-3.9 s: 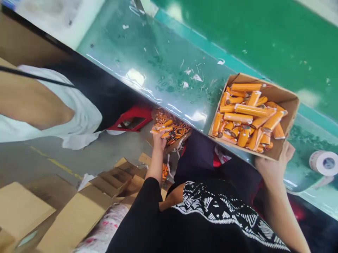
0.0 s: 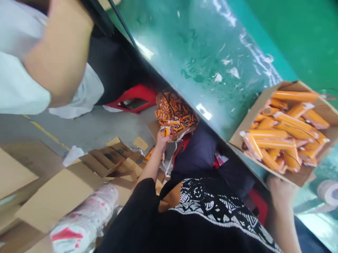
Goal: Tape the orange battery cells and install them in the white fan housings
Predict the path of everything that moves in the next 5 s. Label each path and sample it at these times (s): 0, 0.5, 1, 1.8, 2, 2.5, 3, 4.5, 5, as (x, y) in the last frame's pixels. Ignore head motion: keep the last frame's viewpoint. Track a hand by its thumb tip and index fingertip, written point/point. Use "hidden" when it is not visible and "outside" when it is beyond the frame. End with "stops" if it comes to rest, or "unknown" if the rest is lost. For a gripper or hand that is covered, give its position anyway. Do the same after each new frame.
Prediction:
white tape roll: (330, 193) (330, 193) (330, 193) (328, 194) (319, 185) (313, 183) (313, 182) (316, 179) (316, 179)
white fan housing: hidden outside outside outside outside outside outside (330, 206) outside
orange battery cell: hidden outside outside outside outside hidden hidden (329, 217) outside
handful of orange battery cells: (165, 131) (335, 193) (302, 128) hidden hidden hidden hidden hidden hidden
left hand: (175, 130)/(170, 130) (314, 207)/(337, 194) (336, 150)/(331, 125) (320, 203)/(336, 200) (313, 196)/(321, 193) (311, 193)/(314, 189) (308, 192)/(311, 188) outside (327, 219)/(331, 212)

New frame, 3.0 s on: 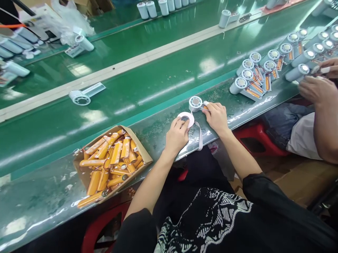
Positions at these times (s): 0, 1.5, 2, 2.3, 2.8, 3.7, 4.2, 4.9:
white tape roll: (185, 119) (174, 124) stops
white fan housing: (200, 105) (203, 115) (213, 111) (214, 114) (221, 115) (216, 116) (216, 116) (222, 116)
orange battery cell: hidden (207, 119) (220, 112) (220, 115) (243, 110) (240, 126) (240, 125) (243, 112)
left hand: (187, 128)/(190, 122) (206, 103)/(206, 105) (213, 119)/(211, 113) (214, 119)/(214, 114) (224, 122)/(223, 109) (230, 129)/(230, 128) (231, 129)/(230, 127) (219, 120)/(219, 121)
right hand: (204, 109)/(202, 105) (209, 122)/(212, 116) (228, 107)/(223, 109) (226, 109)/(223, 109) (257, 89)/(246, 92) (246, 127)/(243, 103) (238, 135)/(243, 116) (234, 117)/(234, 111)

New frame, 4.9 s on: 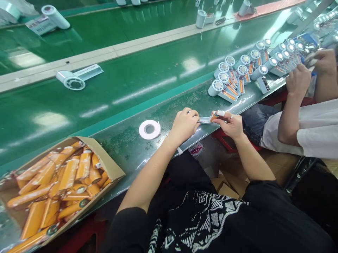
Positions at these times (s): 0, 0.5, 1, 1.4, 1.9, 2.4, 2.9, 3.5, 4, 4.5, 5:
white tape roll: (149, 129) (149, 129) (149, 129) (150, 129) (109, 184) outside (55, 225) (93, 203) (119, 190) (131, 190) (151, 147)
white fan housing: (200, 119) (199, 121) (198, 118) (171, 74) (198, 55) stops
orange battery cell: (218, 117) hidden hidden hidden (208, 62) stops
orange battery cell: hidden hidden hidden hidden hidden hidden hidden (29, 214) (110, 182) (131, 168) (194, 106)
left hand: (198, 123)/(199, 124) (196, 114)/(198, 115) (197, 112)/(199, 106) (156, 137)/(158, 129) (118, 195)/(108, 190) outside (56, 244)/(53, 233) (88, 225)/(96, 206) (112, 210)/(123, 192) (139, 193)/(131, 187) (150, 153)/(150, 145)
right hand: (212, 120)/(212, 114) (208, 123)/(205, 121) (200, 126)/(200, 125) (176, 82)/(177, 78) (138, 222)/(148, 214) (54, 188)/(49, 184) (48, 169)/(42, 168) (22, 227)/(61, 185) (115, 184)/(129, 174) (123, 179)/(133, 156) (187, 111)/(198, 93)

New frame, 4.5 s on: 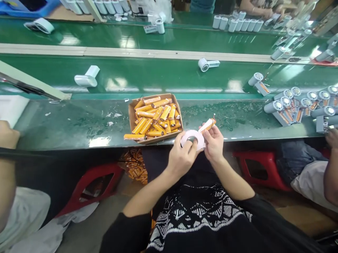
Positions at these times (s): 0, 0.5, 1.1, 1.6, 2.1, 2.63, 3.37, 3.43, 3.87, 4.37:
white tape roll: (192, 142) (206, 125) (205, 126) (205, 126) (205, 126) (206, 126) (126, 118) (122, 123) (152, 129) (179, 139)
white fan housing: (208, 65) (208, 65) (217, 59) (215, 87) (215, 84) (217, 80) (227, 79) stops
orange battery cell: (206, 126) (258, 110) (253, 120) (237, 87) (221, 86) (226, 83) (234, 78) stops
orange battery cell: hidden hidden hidden hidden hidden hidden hidden hidden (167, 107) (193, 132)
left hand: (197, 146)/(197, 139) (206, 128)/(206, 123) (211, 67)/(211, 65) (209, 88)/(209, 90) (216, 79)/(216, 80) (211, 123)/(208, 118) (132, 129)/(138, 120) (124, 132)/(131, 122) (149, 138)/(157, 131) (172, 143)/(179, 140)
right hand: (202, 129)/(205, 121) (255, 110)/(265, 102) (248, 122)/(257, 116) (236, 88)/(237, 82) (219, 88)/(217, 86) (222, 82)/(219, 82) (181, 164)/(181, 163) (173, 149)/(170, 145) (168, 113)/(163, 114) (189, 135)/(197, 136)

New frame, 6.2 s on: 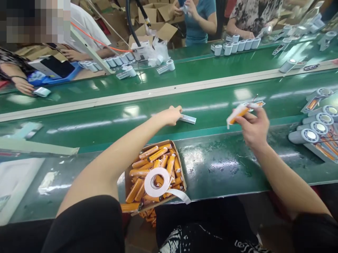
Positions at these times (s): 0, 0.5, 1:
orange battery cell: (238, 114) (195, 112) (192, 116)
left hand: (175, 122)/(179, 121) (185, 117)/(184, 117) unknown
right hand: (235, 119)/(245, 109) (193, 116)/(193, 111) (193, 120)/(191, 117)

